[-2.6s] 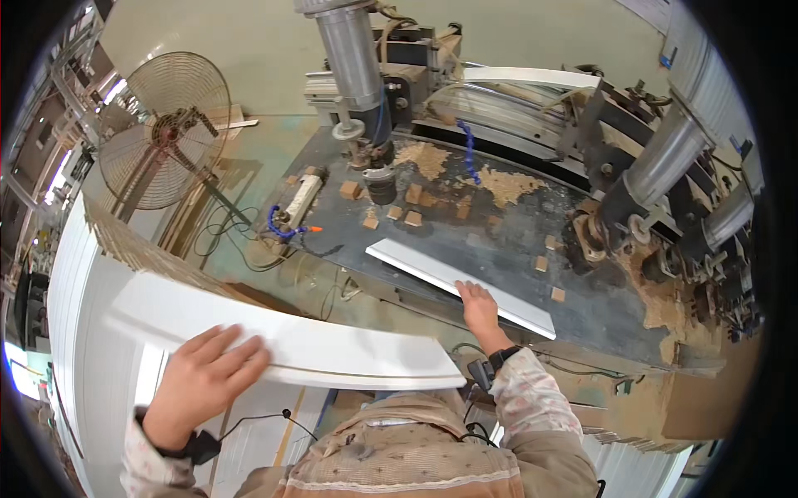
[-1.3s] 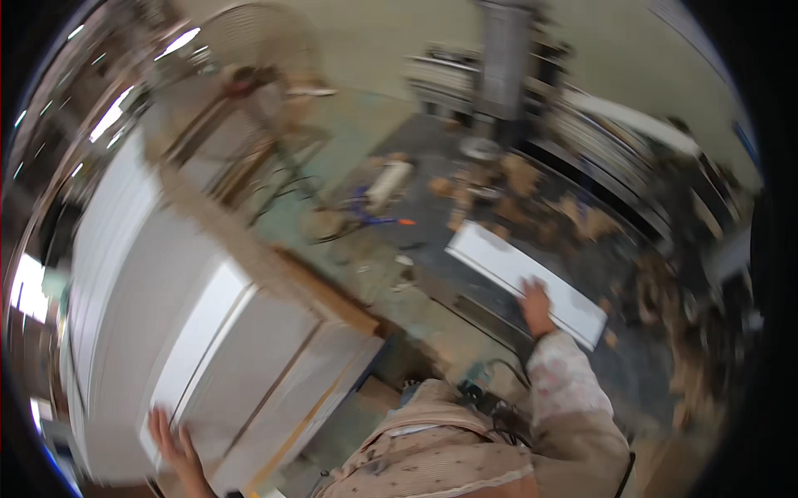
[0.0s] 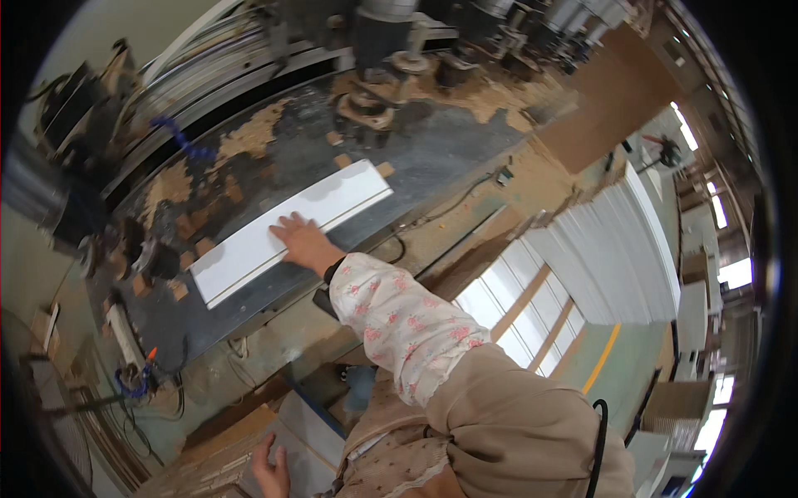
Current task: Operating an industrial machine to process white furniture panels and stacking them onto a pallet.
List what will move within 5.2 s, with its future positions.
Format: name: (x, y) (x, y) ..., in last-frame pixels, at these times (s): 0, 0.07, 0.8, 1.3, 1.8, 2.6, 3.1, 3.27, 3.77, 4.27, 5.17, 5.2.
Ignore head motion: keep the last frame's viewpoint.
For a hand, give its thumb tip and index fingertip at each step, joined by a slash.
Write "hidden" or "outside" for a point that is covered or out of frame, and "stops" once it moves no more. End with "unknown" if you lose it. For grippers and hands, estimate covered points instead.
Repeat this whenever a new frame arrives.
white grooved panel: (291, 228) (290, 227) (292, 220) (292, 220) (292, 220) (292, 220) (292, 220) (292, 220) (292, 220) (286, 255) outside outside
white grooved panel: (661, 237) (661, 237) (661, 237) (644, 244) (636, 242) (632, 263) (613, 286) (592, 268) (628, 272) (560, 196) (240, 262) (241, 261)
stack of white panels: (605, 255) (605, 255) (605, 255) (594, 253) (588, 257) (556, 291) (529, 312) (539, 301) (576, 278) stops
left hand: (280, 448)/(271, 437) (277, 446)/(269, 435) (451, 273)/(444, 270) (486, 212)/(483, 217) (497, 212)/(497, 217) (497, 221)/(496, 227) (493, 232)/(490, 237) (484, 240)/(481, 244) (345, 279)/(329, 264) (296, 291)/(280, 280) outside outside
right hand: (288, 259)/(276, 232) (290, 260)/(280, 233) (552, 350)/(552, 353) (593, 339)/(586, 333) (596, 333)/(588, 328) (592, 351)/(585, 345) (594, 362)/(587, 354) (608, 377)/(603, 368) (635, 332)/(647, 307) (612, 259)/(612, 235) (298, 250)/(280, 242) (296, 251)/(278, 243)

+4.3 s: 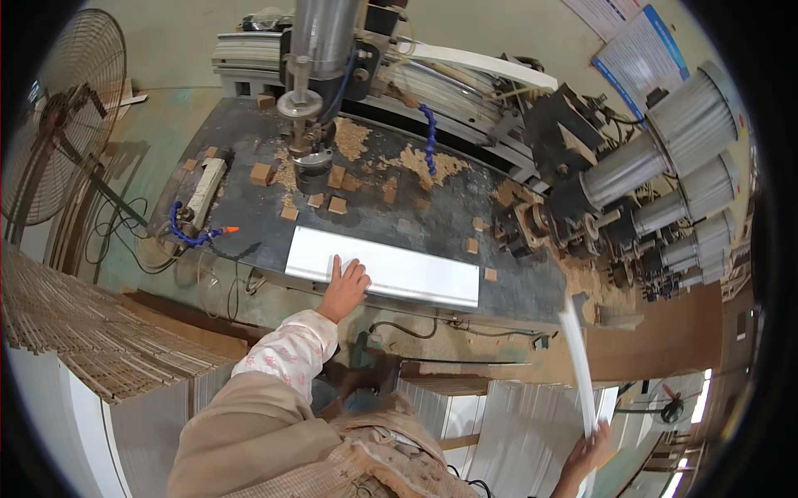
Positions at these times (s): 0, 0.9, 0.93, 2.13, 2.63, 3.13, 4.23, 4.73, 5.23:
white grooved panel: (383, 268) (284, 480) outside outside outside outside outside outside hidden
white grooved panel: (582, 380) (385, 247) (386, 246) (386, 250) (410, 254) (405, 254) (311, 348) outside outside
white grooved panel: (607, 411) (607, 411) (607, 411) (607, 411) (607, 411) (600, 456) (415, 270) (390, 248) (381, 248)
left hand: (366, 297)/(363, 279) outside/(268, 483) outside outside/(171, 489) (359, 313)/(363, 294) (362, 294)/(375, 258) (291, 365)/(299, 351) unknown
right hand: (585, 439)/(597, 423) (390, 272)/(386, 255) (388, 271)/(383, 254) (372, 273)/(379, 241) (400, 279)/(407, 250) (558, 490)/(586, 477) (420, 283)/(412, 270) (392, 273)/(386, 255) (397, 267)/(389, 246)

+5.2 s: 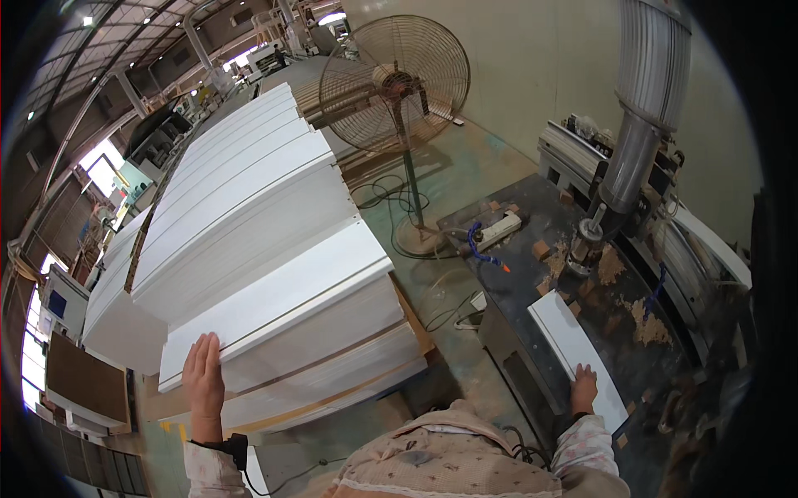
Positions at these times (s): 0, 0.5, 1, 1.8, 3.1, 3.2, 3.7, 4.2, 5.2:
white grooved panel: (274, 305) (341, 243) (341, 243) (341, 243) (341, 243) (341, 243) hidden hidden hidden
white grooved panel: (579, 357) (583, 360) (598, 378) (599, 384) (489, 319) (410, 310) (251, 278) (522, 304) (522, 304)
white grooved panel: hidden hidden hidden hidden (584, 360) (581, 360) (579, 358) (585, 366) (589, 376)
left hand: (214, 359)/(213, 340) (270, 352)/(244, 321) (477, 367)/(494, 347) (544, 391)/(571, 372) (293, 335)/(311, 319) (241, 335)/(251, 326) (249, 335)/(229, 305) (420, 362)/(432, 343) (537, 388)/(565, 368)

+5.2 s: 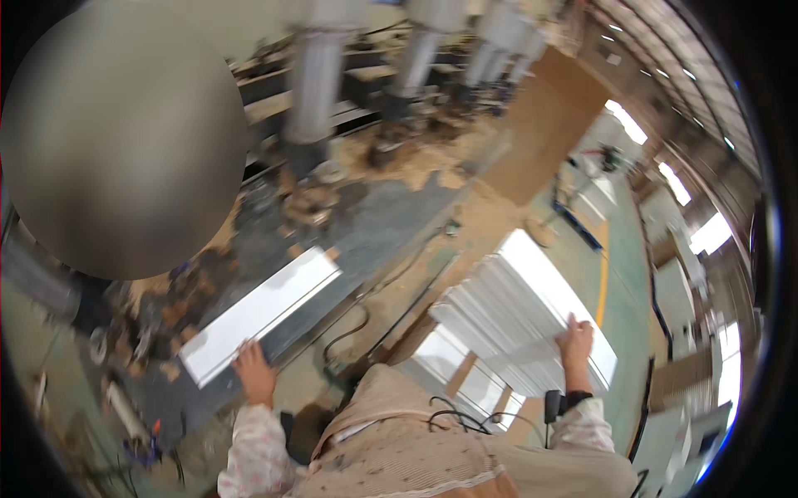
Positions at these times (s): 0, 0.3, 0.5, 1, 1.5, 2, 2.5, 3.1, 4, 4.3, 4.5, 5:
white grooved panel: (258, 314) (256, 314) (260, 342) (256, 431) outside hidden hidden hidden hidden hidden hidden hidden
white grooved panel: (561, 299) (545, 295) (476, 264) (285, 315) (245, 322) (240, 323) (216, 342) (250, 314) (259, 314) (268, 348) (263, 355) outside
white grooved panel: hidden (588, 325) (588, 325) (588, 325) hidden hidden hidden hidden (557, 308) (511, 286) (397, 266) (262, 334)
left hand: (277, 368)/(252, 341) (264, 367)/(246, 342) (264, 390)/(253, 374) (257, 447)/(254, 432) unknown
right hand: (557, 344)/(573, 315) (531, 321)/(533, 304) (482, 295)/(476, 277) (303, 309)/(292, 306) (268, 336)/(249, 325) (267, 326)/(244, 315) (255, 318)/(242, 316) (279, 321)/(260, 304) (561, 343)/(572, 322) (536, 319)/(531, 295) (463, 267)/(446, 252) (281, 333)/(266, 332)

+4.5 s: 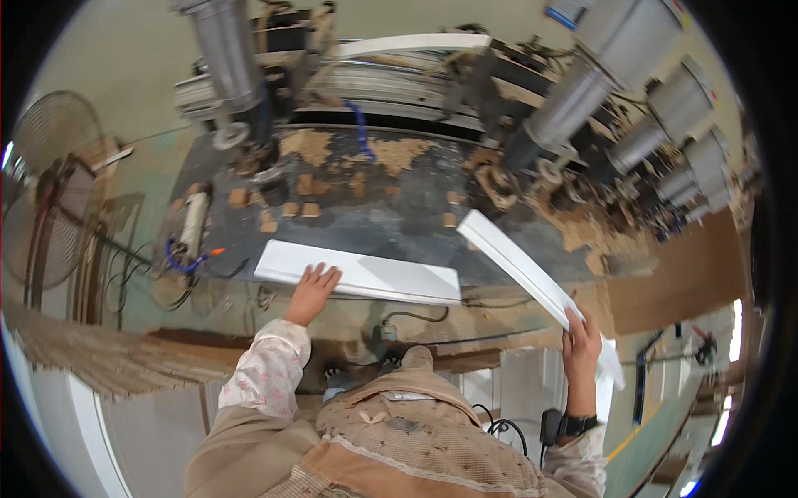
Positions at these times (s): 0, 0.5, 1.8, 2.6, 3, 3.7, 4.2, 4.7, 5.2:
white grooved panel: (359, 274) (222, 371) (100, 470) (100, 470) (100, 470) (100, 470) hidden hidden hidden
white grooved panel: (542, 289) (378, 257) (366, 238) (391, 239) (386, 240) (322, 296) (133, 383) hidden (93, 464)
white grooved panel: (606, 386) (606, 386) (606, 386) (606, 386) (598, 418) (463, 259) (368, 238) (357, 241) (366, 240)
left hand: (323, 286)/(337, 272) (217, 415)/(219, 392) unknown
right hand: (570, 333)/(570, 311) (389, 270)/(378, 259) (367, 263)/(361, 238) (456, 289)/(467, 259) (561, 460)/(592, 447) (487, 281)/(478, 265) (381, 263)/(373, 247) (379, 256)/(368, 241) (368, 258)/(362, 244)

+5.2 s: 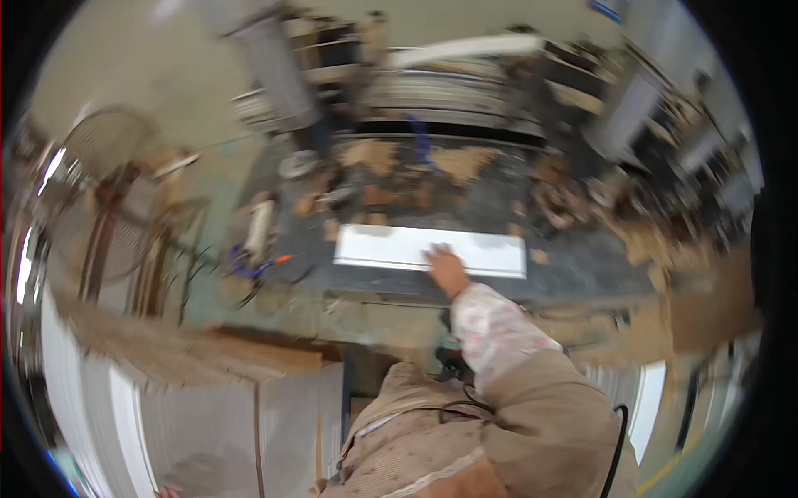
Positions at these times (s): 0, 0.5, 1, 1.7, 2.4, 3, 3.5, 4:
white grooved panel: (430, 250) (447, 253) (446, 253) (431, 274) (284, 369) (136, 464) (141, 454) (141, 454)
white grooved panel: (648, 405) (648, 405) (648, 405) (609, 340) (435, 266) (420, 255) (421, 256) (446, 250)
left hand: (196, 495)/(169, 492) (343, 340)/(336, 310) (416, 305)/(422, 267) (401, 306)/(407, 287) (249, 409)/(254, 387) outside outside (275, 406)/(274, 391)
right hand: (432, 268)/(427, 254) (448, 273)/(444, 255) (609, 426)/(643, 408) (609, 393)/(615, 371) (446, 279)/(435, 268) (438, 269)/(428, 249) (441, 269)/(432, 247) (436, 274)/(433, 254)

